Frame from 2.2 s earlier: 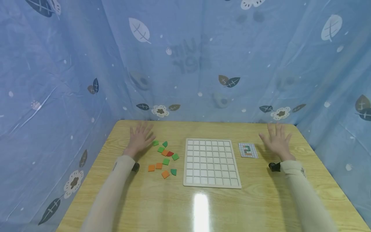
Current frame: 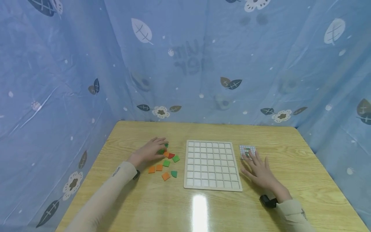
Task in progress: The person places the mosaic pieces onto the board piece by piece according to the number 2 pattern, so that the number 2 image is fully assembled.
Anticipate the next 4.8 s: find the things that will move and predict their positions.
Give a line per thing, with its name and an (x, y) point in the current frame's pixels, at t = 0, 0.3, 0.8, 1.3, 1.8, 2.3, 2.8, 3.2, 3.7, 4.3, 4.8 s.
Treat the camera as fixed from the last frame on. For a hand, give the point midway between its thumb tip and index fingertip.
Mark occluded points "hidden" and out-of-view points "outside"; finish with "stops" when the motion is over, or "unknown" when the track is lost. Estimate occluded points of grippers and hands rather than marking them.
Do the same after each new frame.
orange square tile: (166, 154) (167, 152) (172, 149) (181, 148) (190, 146) (196, 147) (201, 148) (202, 149) stops
left hand: (166, 155) (167, 154) (173, 150) (181, 149) (191, 148) (197, 149) (202, 149) stops
right hand: (244, 163) (243, 168) (240, 174) stops

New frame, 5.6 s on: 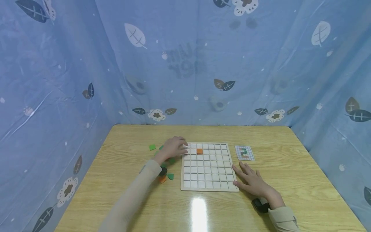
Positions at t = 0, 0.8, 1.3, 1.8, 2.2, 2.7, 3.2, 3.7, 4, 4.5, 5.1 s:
light green square tile: (152, 147) (152, 147) (152, 147) (152, 147) (152, 147) (152, 147) (153, 147) (156, 146) (158, 147) (163, 146) (172, 145)
left hand: (189, 150) (176, 146) (167, 146) (160, 146) (157, 147) (153, 148) (153, 148) (156, 148) (158, 148) (164, 147) (173, 147)

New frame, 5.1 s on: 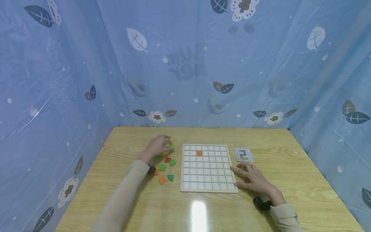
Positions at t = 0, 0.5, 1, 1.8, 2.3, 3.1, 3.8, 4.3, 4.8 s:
light green square tile: (172, 146) (180, 147) (186, 148) (196, 150) (201, 151) (205, 152) stops
left hand: (173, 148) (181, 149) (188, 149) (198, 152) (203, 153) (207, 154) (207, 154) (207, 154) (204, 152)

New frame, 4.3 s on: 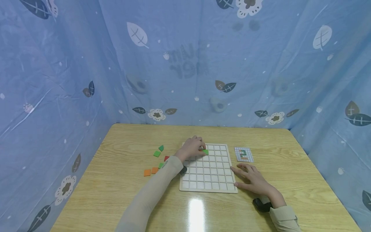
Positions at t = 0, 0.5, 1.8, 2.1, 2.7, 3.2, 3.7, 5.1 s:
left hand: (207, 154) (204, 151) (183, 146) (179, 146) (171, 145) (166, 146) (162, 148) (168, 148)

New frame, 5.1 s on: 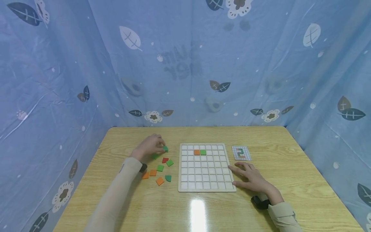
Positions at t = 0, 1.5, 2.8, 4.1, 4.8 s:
dark green quarter-circle tile: (165, 148) (185, 149) (196, 150) (208, 152) (209, 152)
left hand: (165, 150) (185, 150) (197, 151) (208, 154) (210, 154)

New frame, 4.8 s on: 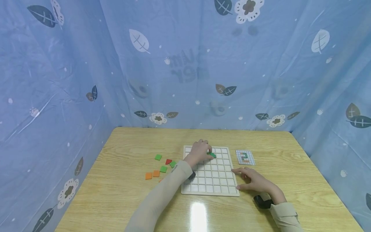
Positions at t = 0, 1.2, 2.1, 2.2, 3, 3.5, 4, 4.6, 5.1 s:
left hand: (214, 157) (212, 155) (202, 153) (201, 153) (190, 153) (183, 153) (176, 152) (167, 154) (161, 158)

